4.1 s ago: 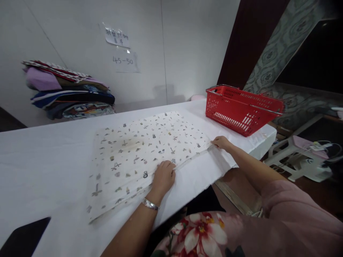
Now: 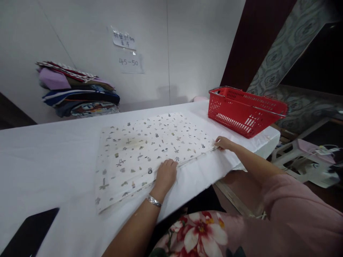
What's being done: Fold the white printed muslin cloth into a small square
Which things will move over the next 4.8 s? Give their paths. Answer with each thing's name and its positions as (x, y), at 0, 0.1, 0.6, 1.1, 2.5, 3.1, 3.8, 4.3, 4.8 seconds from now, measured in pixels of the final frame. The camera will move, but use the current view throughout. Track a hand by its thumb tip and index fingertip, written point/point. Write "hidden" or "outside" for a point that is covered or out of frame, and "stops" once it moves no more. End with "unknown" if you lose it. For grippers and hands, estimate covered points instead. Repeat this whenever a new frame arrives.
left hand: (173, 168)/(177, 165) (173, 168)/(177, 164) (174, 168)/(177, 167) (180, 163)/(183, 162) (180, 162)/(182, 161) (186, 158)/(183, 162) (187, 160)/(189, 161) (192, 158)/(190, 159) (192, 158)/(193, 159)
right hand: (214, 145)/(215, 143) (214, 145)/(215, 143) (214, 146)/(212, 147) stops

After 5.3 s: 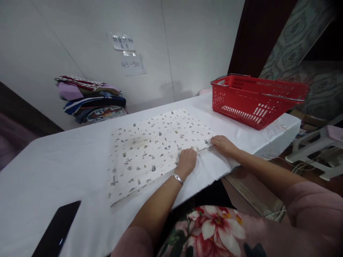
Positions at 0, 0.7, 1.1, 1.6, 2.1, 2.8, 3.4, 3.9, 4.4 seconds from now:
white printed muslin cloth: (156, 142) (157, 143) (157, 142) (157, 142) (159, 142) (165, 139) (165, 140) (163, 141) (162, 141)
left hand: (194, 155)/(194, 157) (195, 155)/(195, 156) (195, 155)/(195, 156) (187, 148)/(186, 143) (184, 149)/(182, 142) (167, 157)/(163, 149) (158, 166)/(155, 157) (160, 177)/(161, 172) (160, 175)/(161, 170)
right hand: (213, 145)/(209, 145) (206, 149)/(202, 147) (202, 152)/(199, 152) (202, 152)/(199, 153) (202, 152)/(200, 154) (204, 155)/(201, 154) (204, 156)/(199, 155) (204, 156)/(200, 155) (192, 159)/(189, 158)

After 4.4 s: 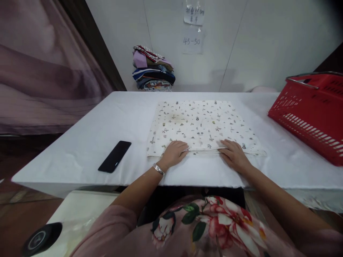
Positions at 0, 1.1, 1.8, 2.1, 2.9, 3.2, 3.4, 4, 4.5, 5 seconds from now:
white printed muslin cloth: (199, 124) (201, 127) (205, 128) (205, 128) (204, 128) (204, 127) (202, 127) (200, 128) (196, 125) (192, 124)
left hand: (188, 152)/(189, 148) (187, 154)/(188, 154) (162, 155)/(164, 153) (158, 155)/(160, 152) (149, 159)/(151, 152) (148, 158)/(151, 152) (149, 158)/(149, 153) (144, 162)/(146, 157) (144, 162)/(146, 157) (145, 162)/(154, 155)
right hand: (222, 154)/(219, 151) (201, 155)/(198, 155) (201, 159)/(194, 153) (192, 157)/(189, 155) (181, 156)/(179, 155) (179, 157)/(175, 155) (175, 158)/(171, 156) (162, 148)/(157, 149) (152, 142)/(151, 135) (153, 132)/(153, 127)

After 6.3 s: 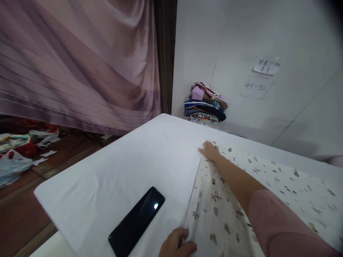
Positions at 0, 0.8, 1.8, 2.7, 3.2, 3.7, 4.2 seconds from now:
white printed muslin cloth: (268, 196) (270, 201) (289, 227) (318, 250) (316, 245) stops
right hand: (199, 148)/(202, 144) (209, 151)/(211, 147) (260, 209)/(257, 192) outside outside outside outside

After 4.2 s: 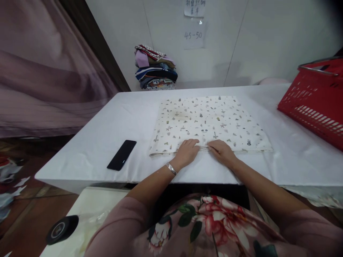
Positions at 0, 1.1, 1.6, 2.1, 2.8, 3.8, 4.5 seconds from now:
left hand: (197, 150)/(198, 151) (200, 150)/(199, 151) (198, 151)/(200, 152) (202, 152)/(201, 151) (203, 150)/(202, 151) (191, 152)/(192, 153) (189, 151)/(189, 153)

